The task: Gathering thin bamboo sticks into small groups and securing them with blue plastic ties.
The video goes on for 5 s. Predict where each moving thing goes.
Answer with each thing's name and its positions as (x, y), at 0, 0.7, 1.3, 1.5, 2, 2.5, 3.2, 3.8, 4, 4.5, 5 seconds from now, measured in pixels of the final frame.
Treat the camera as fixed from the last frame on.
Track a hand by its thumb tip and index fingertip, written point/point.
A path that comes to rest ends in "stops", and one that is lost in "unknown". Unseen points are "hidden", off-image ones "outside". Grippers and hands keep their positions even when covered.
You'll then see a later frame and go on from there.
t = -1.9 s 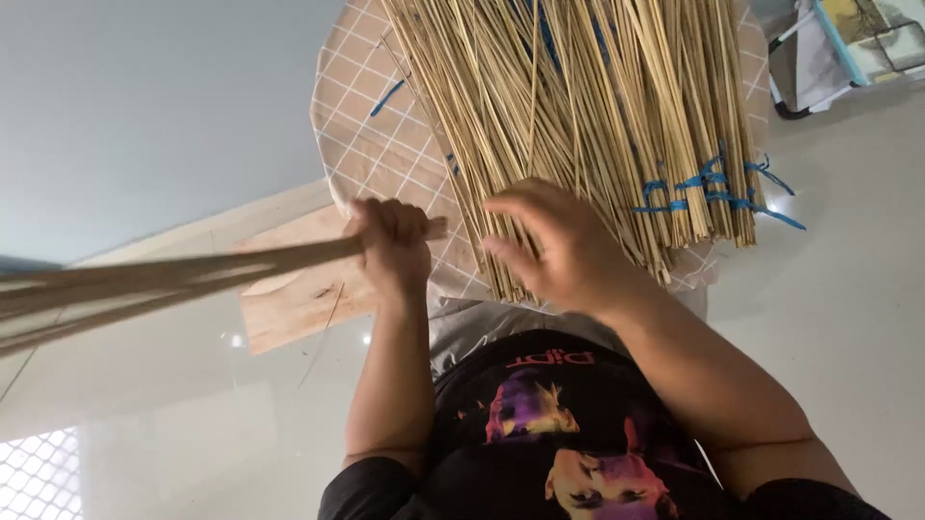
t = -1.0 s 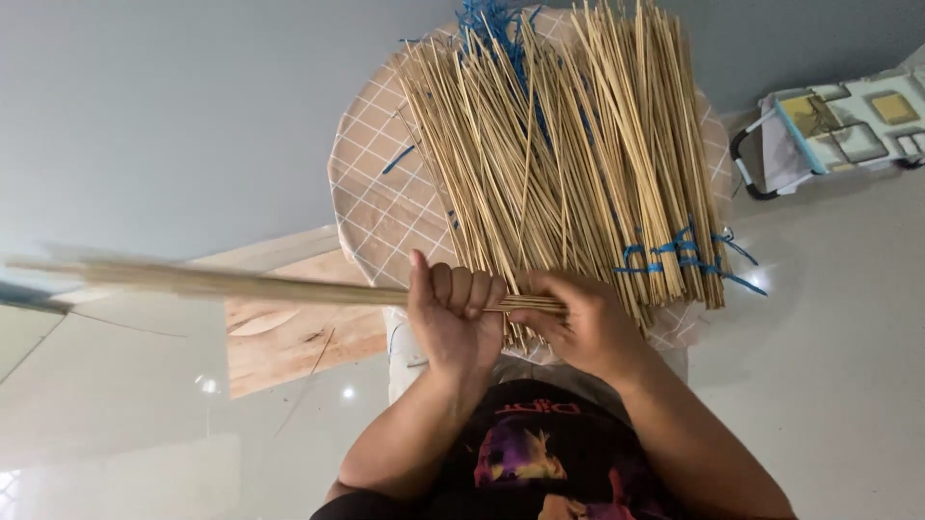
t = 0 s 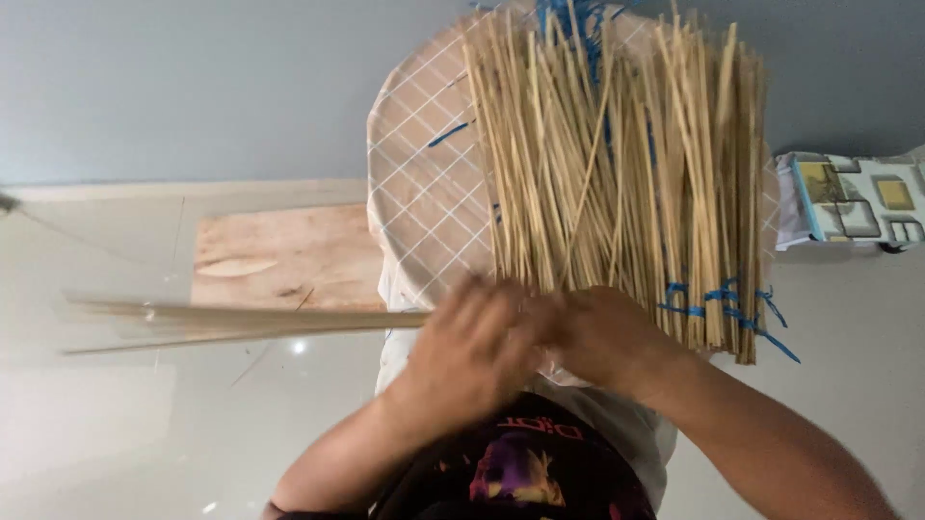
bundle of bamboo sticks: (325, 321) (335, 307) (440, 290) (486, 295) (517, 321) (519, 344) (503, 338) (479, 333) (496, 341) (513, 332) (516, 318)
blue plastic tie: (448, 134) (453, 132) (568, 217) (566, 273) (601, 317) (645, 358) (610, 353) (582, 314) (613, 370) (599, 331) (593, 321)
left hand: (547, 344)/(544, 306) (393, 247)/(390, 259) (520, 280)/(511, 279) (576, 301)/(563, 290) (601, 319)/(644, 276) (630, 360)/(661, 336) (605, 341)/(638, 319) (582, 320)/(595, 294) (604, 366)/(630, 348) (617, 337)/(619, 340) (611, 317)/(594, 336)
right hand: (547, 335)/(537, 328) (467, 128)/(471, 127) (570, 202)/(547, 156) (584, 290)/(585, 269) (609, 316)/(595, 319) (695, 325)/(683, 336) (697, 356)/(667, 342) (618, 341)/(605, 333) (636, 339)/(628, 339) (617, 345)/(622, 340) (598, 346)/(600, 351)

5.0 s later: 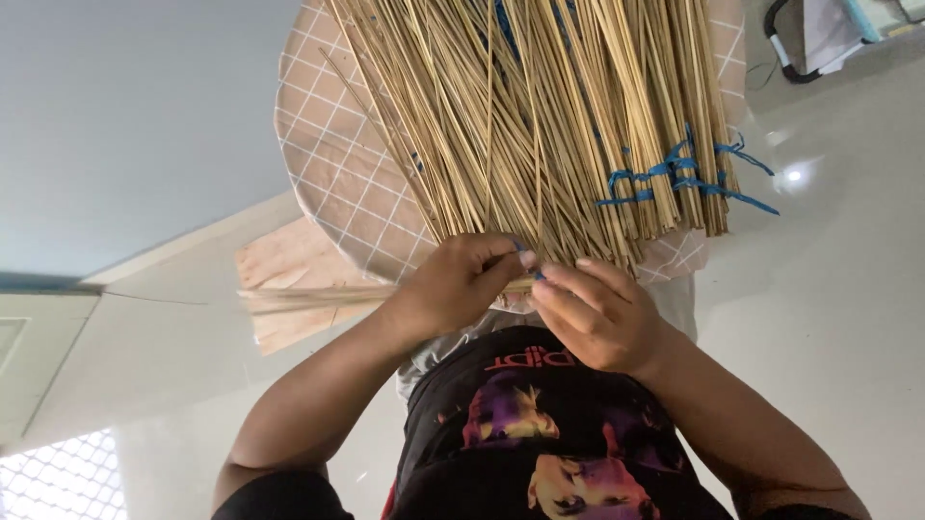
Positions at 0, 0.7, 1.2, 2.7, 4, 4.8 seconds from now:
bundle of bamboo sticks: (426, 295) (436, 238) (437, 267) (517, 150) (516, 189) (544, 193)
blue plastic tie: (529, 263) (549, 308) (559, 246) (583, 246) (550, 268) (559, 270)
left hand: (521, 259)/(516, 283) (539, 301)/(554, 285) (545, 232)/(549, 216) (567, 256)/(571, 240) (538, 272)/(536, 272) (550, 275)/(547, 276)
right hand: (539, 286)/(536, 293) (560, 320)/(559, 326) (591, 268)/(564, 264) (603, 303)/(576, 246) (559, 286)/(553, 256) (560, 278)/(562, 263)

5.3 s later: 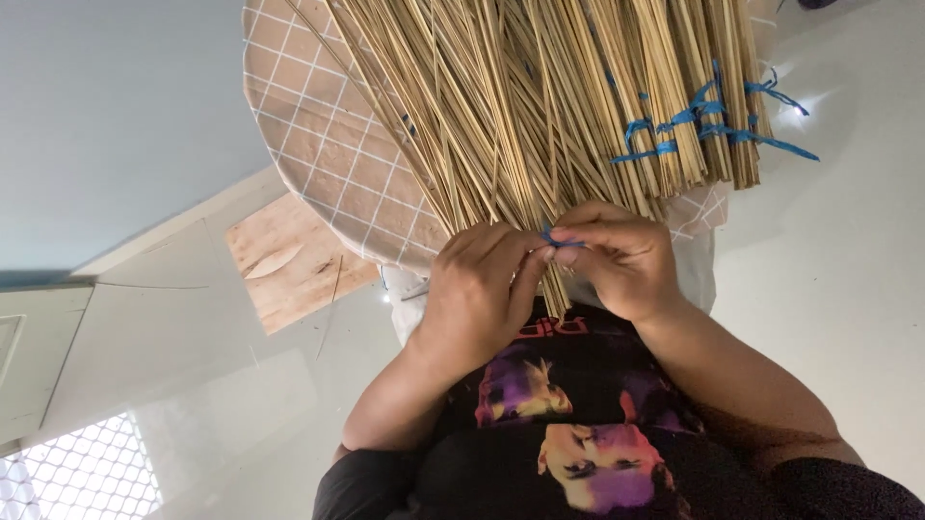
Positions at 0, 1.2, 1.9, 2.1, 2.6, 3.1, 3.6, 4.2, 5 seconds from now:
bundle of bamboo sticks: (541, 152) (526, 146) (506, 145) (495, 144) (491, 145) (459, 153) (458, 123) (591, 125) (565, 135)
blue plastic tie: (558, 241) (556, 248) (536, 256) (532, 260) (539, 251) (548, 272) (593, 265) (565, 248) (545, 233)
left hand: (545, 245)/(545, 246) (501, 251)/(513, 252) (517, 234)/(515, 233) (531, 238)/(536, 239) (518, 245)/(539, 234) (532, 270)/(547, 245) (578, 273)/(598, 247) (560, 250)/(568, 232) (539, 258)/(542, 248)
right hand: (554, 258)/(554, 238) (585, 244)/(572, 221) (566, 245)/(546, 197) (566, 244)/(551, 191) (546, 263)/(541, 243) (556, 261)/(550, 261) (599, 261)/(591, 255) (571, 243)/(572, 241) (554, 242)/(553, 255)

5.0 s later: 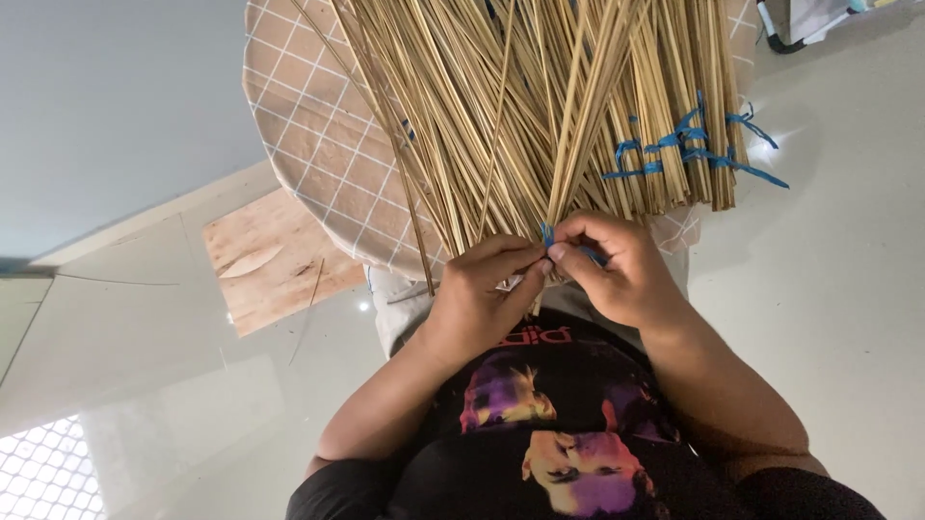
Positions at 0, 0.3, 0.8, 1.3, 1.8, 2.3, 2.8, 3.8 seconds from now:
bundle of bamboo sticks: (575, 144) (573, 136) (559, 136) (556, 138) (552, 158) (565, 152) (558, 153) (556, 157)
blue plastic tie: (549, 238) (556, 247) (538, 227) (551, 247) (548, 279) (558, 281) (558, 276) (549, 264)
left hand: (543, 262)/(547, 253) (539, 255)/(540, 252) (525, 249)/(529, 236) (540, 256)/(540, 250) (525, 270)/(518, 244) (541, 291)/(527, 269) (537, 267)/(547, 253) (507, 256)/(522, 273)
right hand: (556, 248)/(554, 261) (577, 238)/(571, 239) (560, 243)/(556, 227) (544, 263)/(541, 238) (556, 277)/(545, 279) (554, 279)/(553, 269) (572, 263)/(555, 264) (596, 263)/(586, 275)

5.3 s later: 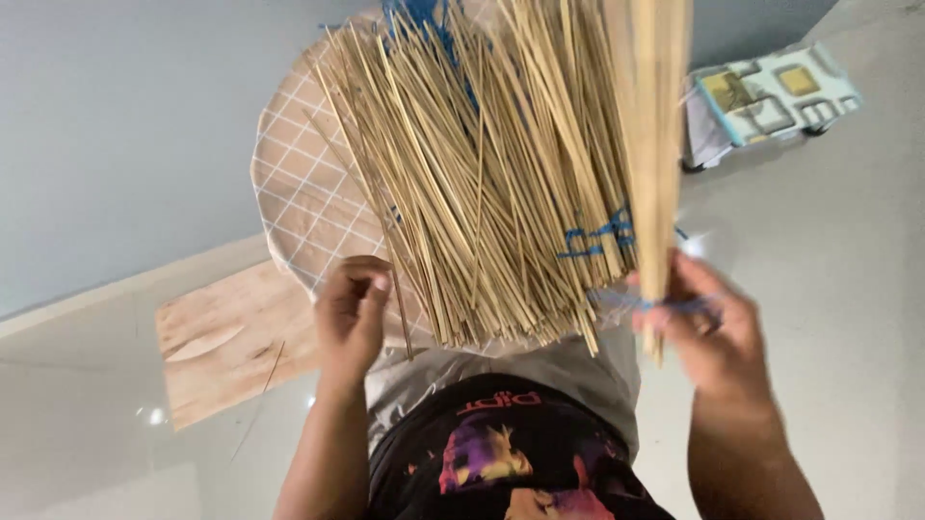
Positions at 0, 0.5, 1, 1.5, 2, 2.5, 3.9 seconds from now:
bundle of bamboo sticks: (655, 159) (609, 145) stops
blue plastic tie: (655, 305) (631, 242) stops
small bunch of loose bamboo sticks: hidden hidden (372, 232) (372, 232) (372, 232) (366, 226) (319, 205)
left hand: (387, 284)/(385, 280) (376, 245)/(373, 256) (413, 260)/(382, 234) (431, 267)/(408, 226) (422, 257)/(398, 226) (392, 227)/(382, 216) (358, 224)/(372, 233)
right hand: (652, 321)/(650, 248) (622, 251)/(629, 223) (496, 276)/(515, 236) (433, 262)/(453, 234) (447, 260)/(456, 230) (450, 277)/(468, 254) (469, 265)/(469, 249)

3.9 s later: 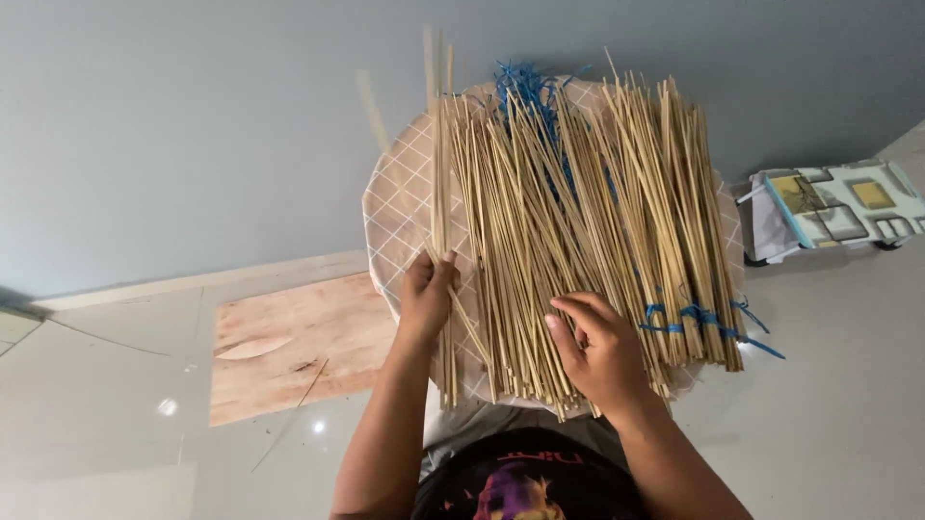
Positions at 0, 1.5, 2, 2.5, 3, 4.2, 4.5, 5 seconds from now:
small bunch of loose bamboo sticks: (442, 238) (575, 241) (530, 249) (566, 252) (604, 272) (571, 265) (574, 267) (608, 281)
left hand: (447, 258)/(456, 269) (542, 295)/(544, 321) (499, 286)/(514, 310) (533, 311)/(546, 335) (551, 333)/(551, 355) (526, 317)/(536, 341) (524, 317)/(532, 343) (544, 333)/(544, 367)
right hand: (550, 318)/(552, 303) (553, 283)/(537, 295) (639, 267)/(618, 261) (549, 303)/(540, 309) (562, 309)/(554, 317) (620, 301)/(600, 298) (651, 296)/(624, 277) (568, 317)/(551, 320)

